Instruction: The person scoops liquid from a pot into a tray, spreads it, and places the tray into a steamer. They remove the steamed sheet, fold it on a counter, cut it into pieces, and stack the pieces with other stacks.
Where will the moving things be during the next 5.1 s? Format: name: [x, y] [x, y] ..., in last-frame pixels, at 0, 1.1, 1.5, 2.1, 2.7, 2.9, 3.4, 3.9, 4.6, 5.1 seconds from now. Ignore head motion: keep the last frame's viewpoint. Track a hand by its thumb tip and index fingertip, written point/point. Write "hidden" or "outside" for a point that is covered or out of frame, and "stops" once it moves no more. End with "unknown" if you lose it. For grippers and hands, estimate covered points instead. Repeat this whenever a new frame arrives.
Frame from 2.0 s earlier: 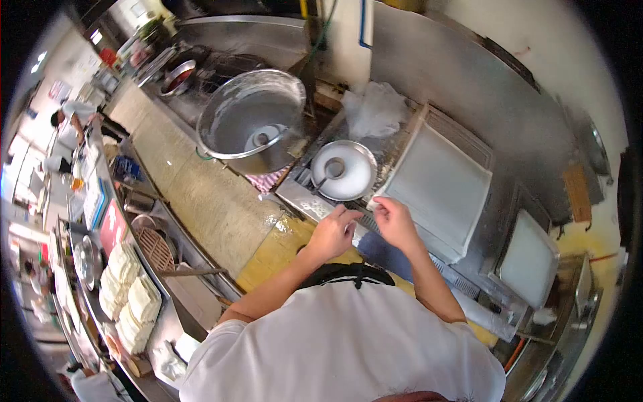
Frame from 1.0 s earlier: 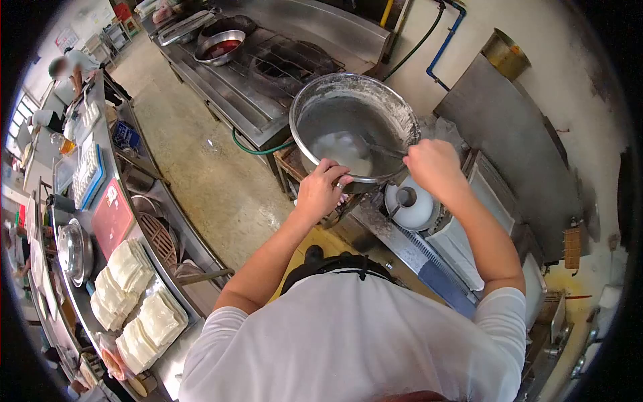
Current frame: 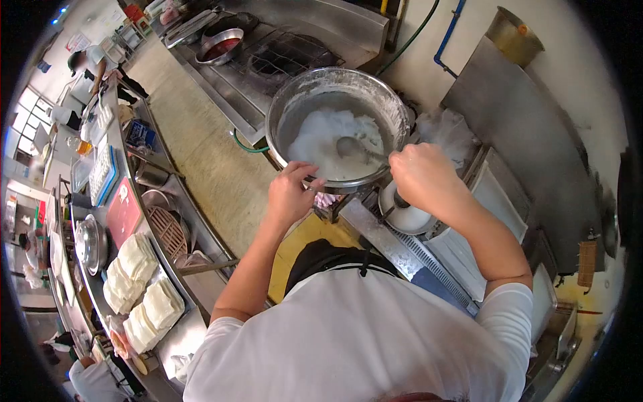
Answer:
large steel pot: [338, 129] [340, 130] [342, 133] [347, 143] [349, 143] [346, 140] [334, 126] stops
long ladle with wooden handle: [380, 158] [290, 106] [292, 110] [303, 105] [309, 105] [301, 99] [287, 99] [280, 89] [244, 21] [249, 42]
small metal measuring cup: [400, 199] [403, 194] [440, 144] [352, 141] [324, 166] [320, 154] [344, 115] [358, 118] [350, 117] [350, 120]
left hand: [322, 182]/[317, 169] [288, 92]/[287, 79] [290, 93]/[290, 78] [304, 96]/[306, 76] [303, 96]/[304, 83] [300, 91]/[300, 78] [283, 79]/[286, 69] [268, 63]/[269, 58] outside [237, 19]/[236, 11]
right hand: [402, 174]/[403, 172] [394, 203]/[391, 205] [428, 168]/[425, 165] [361, 155]/[364, 155] [337, 177]/[334, 180] [339, 168]/[334, 171] [361, 134]/[357, 136] [376, 136]/[372, 139] [371, 132]/[367, 136] [369, 137]/[366, 143]

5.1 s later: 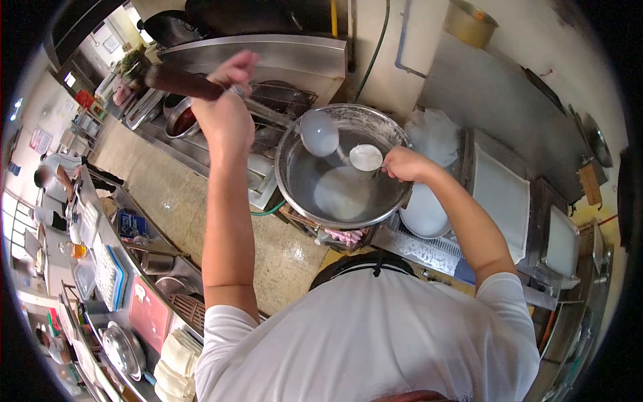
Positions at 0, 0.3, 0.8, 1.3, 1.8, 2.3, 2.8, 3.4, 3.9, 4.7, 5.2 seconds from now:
long ladle with wooden handle: [259, 109] [291, 160] [288, 177] stops
small metal measuring cup: [366, 159] [367, 160] [421, 153] [508, 193] [515, 207] [513, 214] [517, 218] [530, 187] [538, 200] [520, 197] [433, 213]
left hand: [244, 86]/[245, 76] [288, 137]/[291, 130] [262, 141]/[225, 134] [462, 207]/[467, 195] [487, 243]/[491, 232] unknown
right hand: [390, 170]/[388, 176] [391, 173]/[388, 177] [445, 176]/[440, 178] [516, 209]/[513, 213] [516, 219]/[516, 222] [515, 225]/[514, 229] [517, 230]/[515, 232] [527, 203]/[528, 197] [533, 225]/[537, 210] [525, 224]/[525, 209] [439, 237]/[435, 228]

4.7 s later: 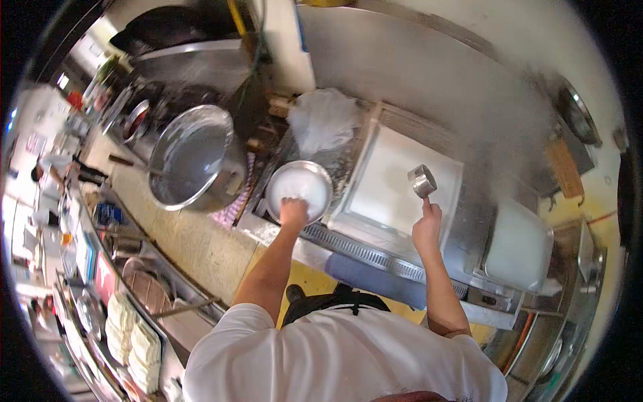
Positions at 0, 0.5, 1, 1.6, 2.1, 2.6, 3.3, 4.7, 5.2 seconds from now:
small metal measuring cup: [422, 181] [299, 198] [289, 200] stops
steel steamer lid: hidden [189, 380] [189, 380] [188, 380] [188, 383] [174, 325] [408, 178] [401, 176] [401, 171]
crumpled cream rag: hidden [178, 397] [178, 397] [175, 399] [178, 399] [182, 369] [412, 170] [411, 157] [409, 156]
left hand: [303, 215]/[303, 208] [259, 256]/[257, 251] [194, 330]/[190, 325] [165, 395]/outside [175, 397]/outside [190, 374]/[186, 389] [429, 184]/[420, 171] [374, 247]/[368, 231] [330, 240]/[323, 226]
right hand: [426, 218]/[425, 197] [296, 225]/[292, 215] [223, 306]/[221, 302] [177, 387]/[177, 384] [171, 377]/[169, 374] [233, 372]/[222, 363] [470, 296]/[473, 287] [421, 157]/[431, 153] [417, 148]/[428, 141]

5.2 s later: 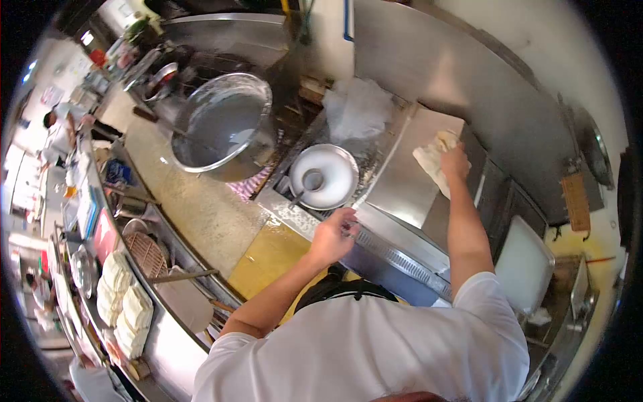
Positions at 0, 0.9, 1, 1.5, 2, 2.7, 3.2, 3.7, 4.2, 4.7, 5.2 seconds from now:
thin white steaming cloth: outside outside outside outside outside outside outside [299, 392] [390, 375] [513, 344] [537, 278]
left hand: [357, 227]/[352, 212] [355, 332]/[342, 323] [337, 344]/[324, 335] outside outside outside outside outside [395, 394]/[403, 393] [545, 357]/[546, 359] [524, 283]/[524, 280]
right hand: [448, 153]/[458, 148] [359, 323]/[354, 305] [354, 327]/[348, 311] [303, 385]/[289, 375] outside outside [241, 372]/[243, 369] [319, 348]/[320, 345] [434, 378]/[432, 367] [526, 335]/[526, 329] [540, 308]/[545, 299]

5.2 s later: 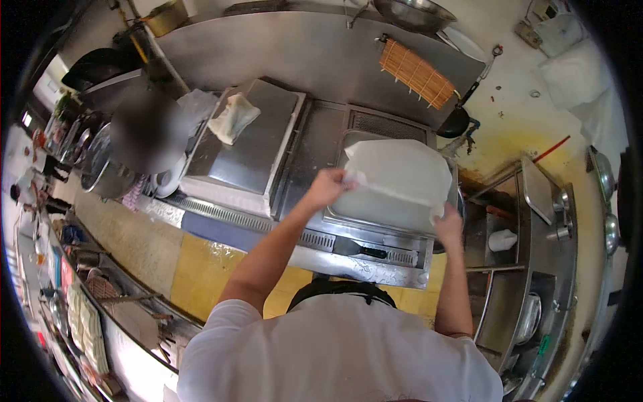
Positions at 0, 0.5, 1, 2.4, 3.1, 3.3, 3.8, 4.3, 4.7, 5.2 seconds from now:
thin white steaming cloth: [398, 179] [392, 177] [400, 176] [400, 181] [413, 193] [389, 182] [412, 202] [412, 200] [404, 197] [406, 198]
left hand: [354, 186]/[354, 183] [352, 206]/[347, 202] [389, 180]/[390, 177] [374, 134]/[384, 123] [415, 157]/[427, 148] [343, 129]/[347, 123] [410, 182]/[408, 179] [399, 177]/[408, 169] [385, 166]/[392, 158] [385, 171]/[395, 162]
right hand: [438, 216]/[444, 203] [399, 220]/[399, 206] [411, 197]/[410, 187] [430, 200]/[427, 194] [412, 183]/[405, 175] [434, 207]/[432, 202] [428, 188]/[424, 183] [427, 187]/[422, 179] [428, 198]/[425, 192] [433, 194]/[432, 182]

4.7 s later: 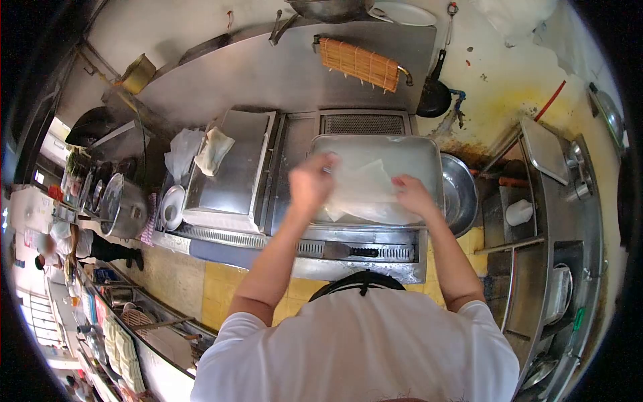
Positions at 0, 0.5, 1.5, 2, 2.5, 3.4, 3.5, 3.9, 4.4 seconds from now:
thin white steaming cloth: [364, 194] [365, 195] [365, 208] [360, 207] [361, 196] [346, 208] [357, 192] [354, 206] [360, 203]
left hand: [327, 169]/[331, 159] [331, 173]/[337, 162] [352, 172]/[362, 163] [354, 166]/[365, 156] [344, 159]/[357, 149] [383, 154]/[393, 147] [351, 147]/[358, 140] [359, 179]/[362, 175] [348, 212]/[339, 210]
right hand: [398, 189]/[395, 182] [400, 184]/[397, 171] [368, 182]/[362, 179] [365, 187]/[358, 180] [374, 181]/[366, 175] [379, 175]/[374, 170] [386, 184]/[380, 179] [370, 188]/[363, 181] [404, 208]/[407, 207]

